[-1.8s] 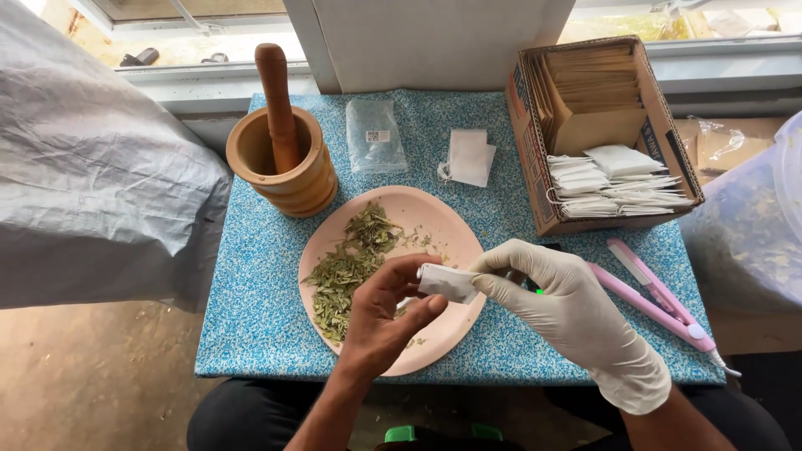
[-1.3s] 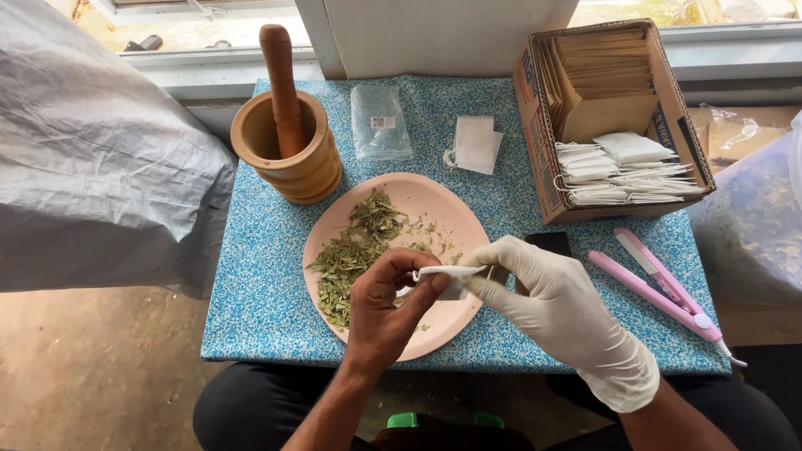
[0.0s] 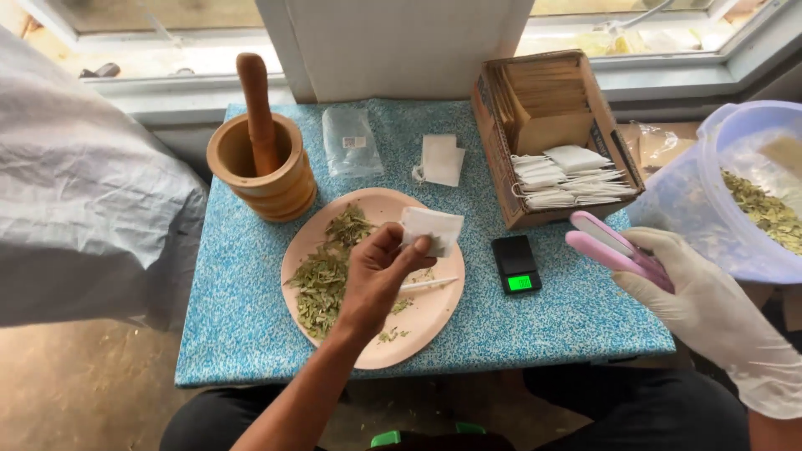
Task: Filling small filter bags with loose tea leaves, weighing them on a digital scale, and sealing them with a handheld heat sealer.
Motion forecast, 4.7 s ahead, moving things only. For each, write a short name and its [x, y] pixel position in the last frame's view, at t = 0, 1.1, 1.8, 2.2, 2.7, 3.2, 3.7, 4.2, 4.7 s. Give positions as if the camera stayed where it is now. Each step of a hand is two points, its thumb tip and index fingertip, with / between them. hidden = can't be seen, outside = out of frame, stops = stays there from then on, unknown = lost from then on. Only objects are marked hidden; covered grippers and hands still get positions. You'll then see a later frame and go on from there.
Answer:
filled white tea bag: [431, 232] [447, 251] [452, 250] [455, 250] [456, 252] hidden hidden hidden hidden
pink handheld heat sealer: [623, 254] [503, 230] [497, 230] [498, 230] [497, 234] [499, 239] [484, 261] [479, 248] [478, 231]
left hand: [424, 246]/[425, 244] [431, 234]/[456, 236] [439, 240]/[459, 237] [445, 246]/[459, 235] [447, 248]/[462, 232] [439, 255]/[444, 254] [433, 242]/[446, 238] [411, 250]/[428, 197] [442, 274]/[436, 219]
right hand: [619, 277]/[618, 238] [503, 257]/[488, 220] [495, 257]/[479, 227] [497, 254]/[480, 229] [496, 260]/[484, 224] [504, 264]/[486, 234] [489, 281]/[459, 249] [482, 274]/[457, 233] [475, 256]/[463, 212]

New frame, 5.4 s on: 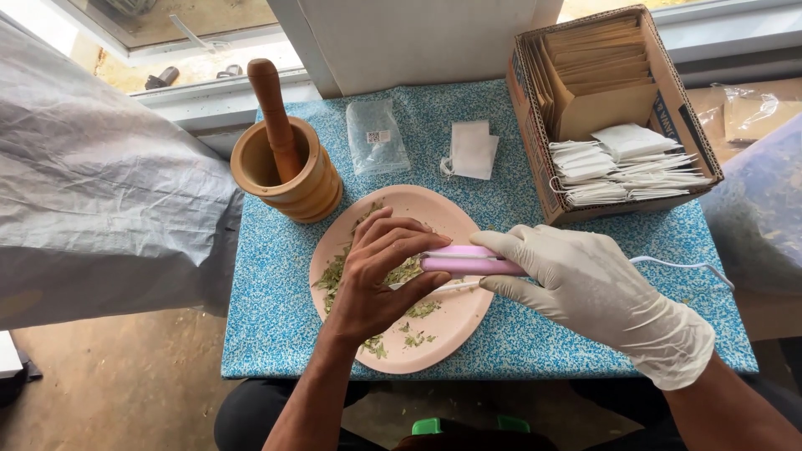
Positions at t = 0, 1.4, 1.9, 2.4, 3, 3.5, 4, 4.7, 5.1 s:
pink handheld heat sealer: [484, 261] [476, 243] [474, 244] [475, 236] stops
left hand: [449, 278]/[445, 246] [450, 264]/[455, 241] [447, 260]/[451, 240] [446, 257]/[448, 231] [451, 252]/[448, 241] [462, 258]/[456, 244] [461, 254]/[453, 237] [444, 252]/[448, 242] [439, 249]/[447, 241]
right hand: [486, 286]/[474, 235] [487, 264]/[473, 220] [484, 264]/[471, 222] [481, 251]/[468, 233] [493, 236]/[474, 238] [484, 245]/[465, 231] stops

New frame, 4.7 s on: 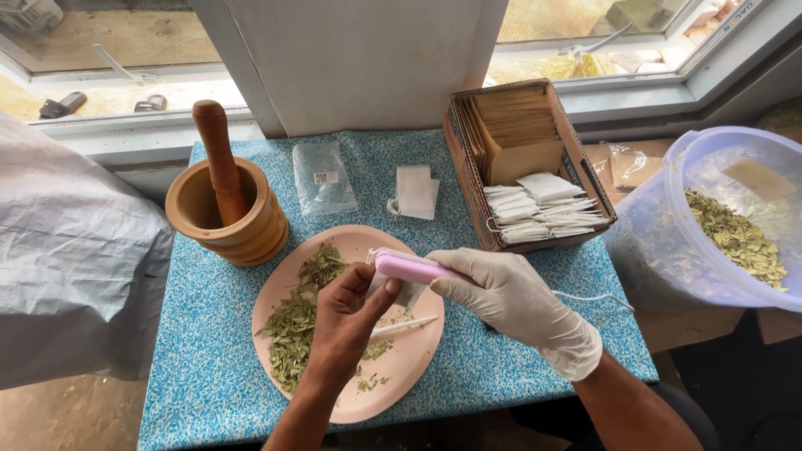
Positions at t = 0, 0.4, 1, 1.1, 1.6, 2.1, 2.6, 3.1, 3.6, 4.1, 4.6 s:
filled white tea bag: [399, 289] [399, 290] [400, 281] [399, 281] [402, 238] [401, 247] [395, 248] [402, 254] [404, 256] [406, 260] [411, 261]
pink handheld heat sealer: [426, 271] [425, 269] [423, 266] [422, 267] [433, 225] [436, 234] [427, 239] [427, 245] [428, 247] [438, 244] [443, 250]
left hand: [396, 288]/[398, 279] [391, 285]/[397, 278] [388, 277]/[390, 278] [385, 277]/[389, 281] [389, 227]/[389, 223] [393, 237]/[389, 230] [386, 238]/[385, 231] [389, 244]/[383, 236] [388, 249]/[382, 239] [394, 251]/[392, 245] [396, 256]/[396, 247]
right hand: [434, 284]/[421, 262] [430, 281]/[417, 264] [428, 277]/[415, 259] [428, 277]/[418, 260] [432, 240]/[429, 220] [430, 248]/[433, 224] [427, 254]/[428, 227] [425, 259]/[423, 242] [436, 256]/[424, 246] [433, 260]/[437, 234] [443, 263]/[444, 234]

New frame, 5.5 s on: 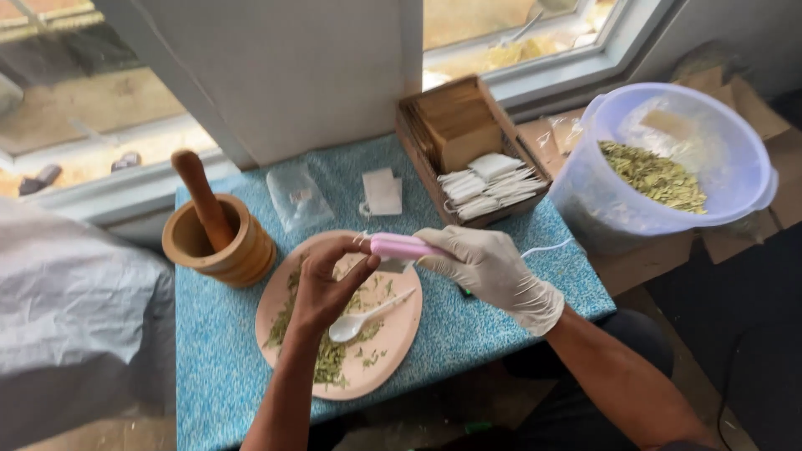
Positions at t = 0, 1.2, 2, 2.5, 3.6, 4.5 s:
filled white tea bag: [393, 262] [401, 273] [337, 242] [363, 257] [383, 275] [385, 269]
pink handheld heat sealer: [415, 248] [419, 256] [543, 248] [531, 249] [549, 257] [549, 257]
left hand: [384, 260]/[376, 250] [396, 268]/[389, 264] [320, 254]/[320, 255] [347, 266]/[351, 264] [378, 286]/[374, 282] [383, 280]/[383, 275]
right hand: [418, 260]/[415, 233] [424, 262]/[418, 245] [537, 269]/[543, 239] [535, 271]/[540, 238] [389, 283]/[361, 242] [397, 276]/[384, 272]

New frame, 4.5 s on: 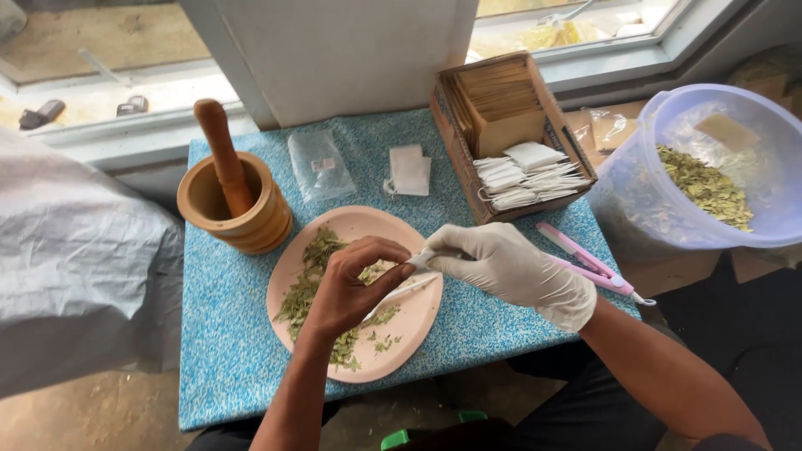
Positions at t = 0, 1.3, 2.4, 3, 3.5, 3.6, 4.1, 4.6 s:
filled white tea bag: [422, 259] [526, 155] hidden [534, 156] stops
empty white filter bag: [421, 174] [421, 174] [421, 174] [426, 168] [421, 162] [420, 154] [410, 170] [351, 273]
left hand: [415, 270]/[416, 265] [341, 240]/[352, 234] [316, 247]/[325, 241] [299, 257]/[307, 253] [305, 268]/[311, 257] [306, 269]/[311, 256] [312, 264]/[316, 249] [355, 288]/[348, 259]
right hand: [432, 267]/[417, 261] [525, 148]/[517, 152] [518, 141]/[519, 147] [416, 204]/[415, 182] [427, 165]/[426, 158] [429, 150]/[429, 146] [405, 170]/[397, 116] [339, 280]/[336, 201]

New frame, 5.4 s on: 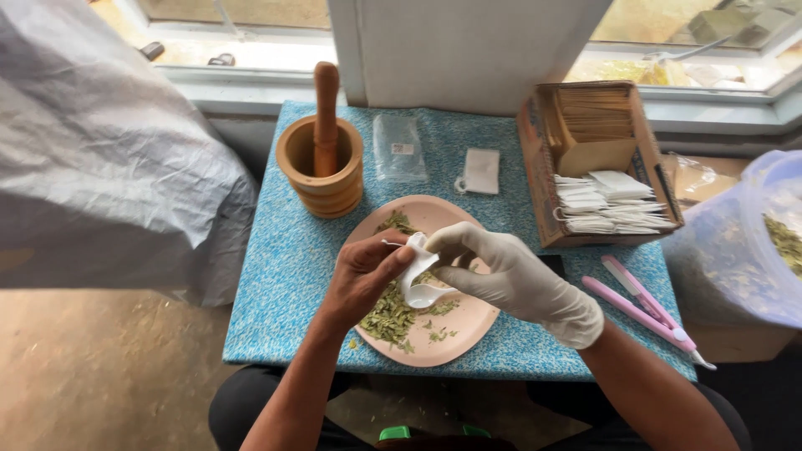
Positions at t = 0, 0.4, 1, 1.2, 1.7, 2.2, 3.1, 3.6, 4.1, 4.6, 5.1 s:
empty white filter bag: [417, 263] [458, 248] [453, 289] [456, 286] [458, 279] [450, 266] [390, 240] [357, 235] [362, 246] [376, 241] [380, 250]
white plastic spoon: [439, 293] [439, 293] [439, 293] [439, 293] [439, 293] [439, 293] [439, 293] [439, 291] [468, 230] [422, 269] [449, 253]
left hand: [413, 252]/[424, 252] [440, 280]/[433, 248] [419, 259]/[437, 264] [429, 271]/[439, 264] [427, 265]/[428, 266] [431, 264]/[426, 244] [383, 242]/[383, 238] [344, 234]/[354, 212] [353, 236]/[362, 232] [364, 233]/[372, 234] [370, 241]/[378, 241]
right hand: [438, 276]/[425, 252] [453, 254]/[450, 244] [446, 262]/[450, 256] [444, 263]/[445, 258] [447, 266]/[445, 271] [447, 254]/[438, 255] [459, 250]/[449, 225] [457, 293]/[455, 284] [487, 209]/[494, 222] [437, 258]/[438, 258] [470, 245]/[472, 245]

